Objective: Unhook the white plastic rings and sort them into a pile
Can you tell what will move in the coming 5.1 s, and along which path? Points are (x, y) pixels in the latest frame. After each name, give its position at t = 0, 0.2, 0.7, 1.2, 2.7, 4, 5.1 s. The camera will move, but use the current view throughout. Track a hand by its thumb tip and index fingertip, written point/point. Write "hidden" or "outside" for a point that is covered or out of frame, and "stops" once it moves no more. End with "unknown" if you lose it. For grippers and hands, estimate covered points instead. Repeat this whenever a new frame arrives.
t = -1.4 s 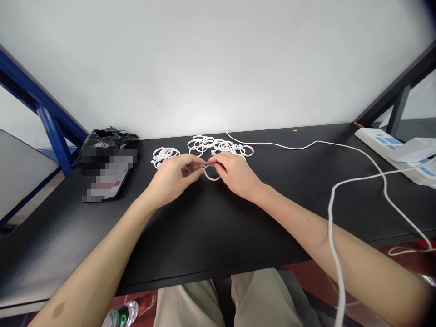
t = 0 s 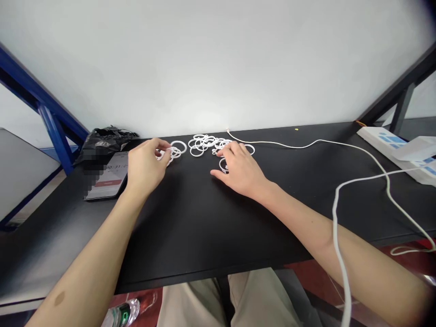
white plastic ring: (227, 165) (226, 164) (205, 168) (202, 169) (207, 165) (169, 148) hidden
left hand: (172, 151)/(172, 150) (158, 155)/(158, 154) (201, 162)/(201, 161) (200, 158)/(200, 161) (202, 159)/(203, 154) (164, 151)/(164, 151) (203, 173)/(206, 172)
right hand: (213, 171)/(217, 157) (220, 169)/(224, 171) (209, 172)/(208, 174) (212, 168)/(209, 169) (202, 174)/(202, 157) (212, 180)/(214, 170) (208, 178)/(207, 167)

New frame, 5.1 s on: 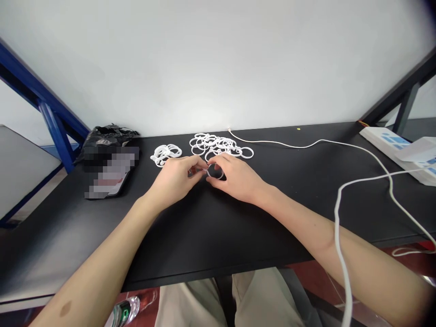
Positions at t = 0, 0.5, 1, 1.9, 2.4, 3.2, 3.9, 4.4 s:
white plastic ring: (215, 171) (194, 152) (176, 159) hidden hidden hidden hidden hidden
white plastic ring: (212, 156) (212, 156) (206, 159) (209, 160) (213, 170) (214, 171) (184, 161) hidden
white plastic ring: hidden hidden hidden hidden hidden hidden (216, 162) (203, 165)
left hand: (204, 172)/(207, 171) (184, 155)/(184, 154) (189, 157)/(190, 154) (207, 166)/(204, 162) (204, 172)/(207, 169) (204, 171)/(206, 171) (185, 158)/(186, 156) (197, 160)/(198, 155)
right hand: (209, 177)/(208, 166) (211, 169)/(213, 149) (216, 162)/(212, 166) (206, 167)/(208, 159) (206, 176)/(208, 166) (207, 179)/(206, 169) (216, 167)/(216, 170) (213, 168)/(209, 170)

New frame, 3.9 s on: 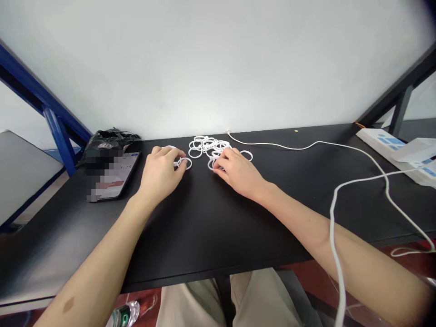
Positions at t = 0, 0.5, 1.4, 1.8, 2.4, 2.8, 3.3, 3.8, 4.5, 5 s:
white plastic ring: (215, 164) (202, 167) (211, 167) (183, 167) hidden hidden hidden hidden hidden hidden
white plastic ring: hidden hidden hidden (212, 169) (212, 167) (212, 169) (212, 168) (187, 158) hidden hidden
left hand: (185, 160)/(186, 159) (196, 163)/(198, 157) (195, 164)/(198, 164) (176, 157)/(173, 156) (194, 164)/(199, 158) (201, 168)/(204, 165) (200, 166)/(203, 166) (174, 158)/(177, 154) (195, 164)/(197, 161) (200, 162)/(200, 161)
right hand: (216, 169)/(216, 172) (212, 170)/(208, 172) (204, 182)/(204, 157) (214, 173)/(213, 175) (212, 173)/(217, 175) (209, 177)/(207, 165) (205, 176)/(204, 160) (207, 174)/(204, 172) (205, 174)/(203, 169) (209, 170)/(211, 172)

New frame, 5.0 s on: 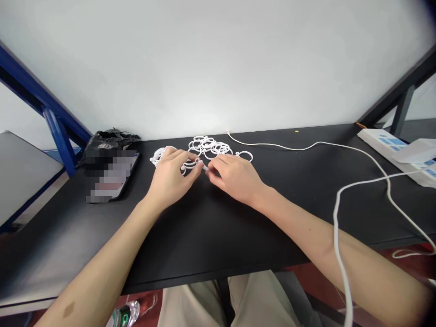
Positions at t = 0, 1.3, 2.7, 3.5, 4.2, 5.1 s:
white plastic ring: (206, 168) (196, 165) hidden hidden hidden hidden
white plastic ring: (245, 156) (243, 158) (215, 172) (210, 167) (198, 167) hidden
white plastic ring: hidden hidden hidden hidden (218, 162) (216, 174)
left hand: (200, 163)/(199, 161) (189, 165)/(187, 167) (206, 171)/(205, 170) (199, 166)/(200, 167) (203, 169)/(205, 162) (206, 173)/(207, 171)
right hand: (208, 171)/(211, 173) (233, 160)/(238, 147) (206, 180)/(204, 163) (211, 168)/(213, 157) (217, 165)/(216, 167) (207, 171)/(206, 171)

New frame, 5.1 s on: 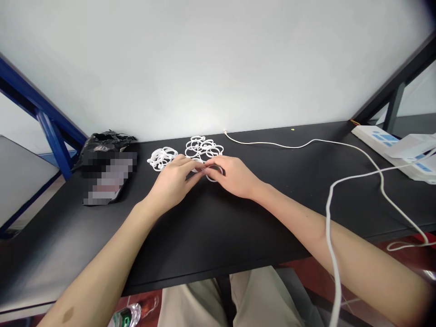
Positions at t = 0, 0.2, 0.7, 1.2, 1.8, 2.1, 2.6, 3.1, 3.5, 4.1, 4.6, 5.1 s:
white plastic ring: (214, 174) (213, 173) (213, 171) (195, 165) (199, 181) stops
white plastic ring: hidden hidden hidden (218, 163) (211, 166) (210, 168) (212, 172) (198, 173) (200, 179) stops
white plastic ring: hidden hidden hidden hidden hidden hidden hidden (217, 154) (212, 159) (208, 163) (209, 162) (206, 165)
left hand: (204, 172)/(205, 171) (202, 171)/(204, 169) (201, 169)/(202, 169) (187, 164)/(188, 164) (200, 169)/(202, 162) (200, 169)/(202, 165) (201, 170)/(203, 170) (189, 169)/(192, 170) (193, 167)/(196, 168) (196, 169)/(199, 168) (203, 169)/(204, 169) (199, 165)/(201, 167)
right hand: (205, 171)/(204, 170) (204, 182)/(202, 169) (204, 181)/(200, 164) (221, 168)/(221, 171) (208, 173)/(208, 167) (204, 177)/(203, 158) (203, 177)/(203, 168) (221, 161)/(221, 155) (219, 163)/(216, 158) (213, 164)/(206, 154) (209, 165)/(205, 156) (212, 166)/(209, 165)

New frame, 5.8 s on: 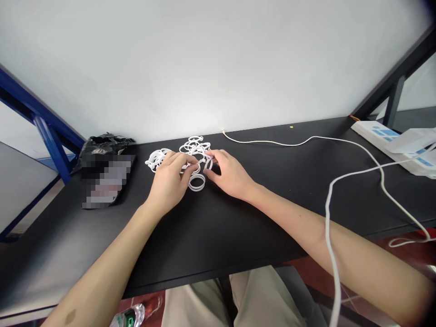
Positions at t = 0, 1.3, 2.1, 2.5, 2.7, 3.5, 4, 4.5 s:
white plastic ring: (207, 164) (199, 163) (192, 167) hidden hidden hidden hidden hidden
white plastic ring: (211, 164) (216, 187) (216, 163) (204, 166) (200, 168) (192, 167) hidden hidden
white plastic ring: hidden hidden hidden hidden hidden hidden (206, 161) (195, 154)
left hand: (194, 164)/(195, 166) (202, 170)/(201, 169) (191, 163)/(193, 162) (209, 174)/(206, 158) (204, 173)/(203, 158) (190, 165)/(189, 150) (188, 167)/(186, 155) (198, 160)/(201, 157)
right hand: (206, 169)/(204, 154) (208, 159)/(204, 161) (216, 158)/(215, 161) (207, 166)/(207, 169) (204, 161)/(204, 160) (206, 163)/(205, 151) (208, 168)/(203, 167) (203, 164)/(202, 168)

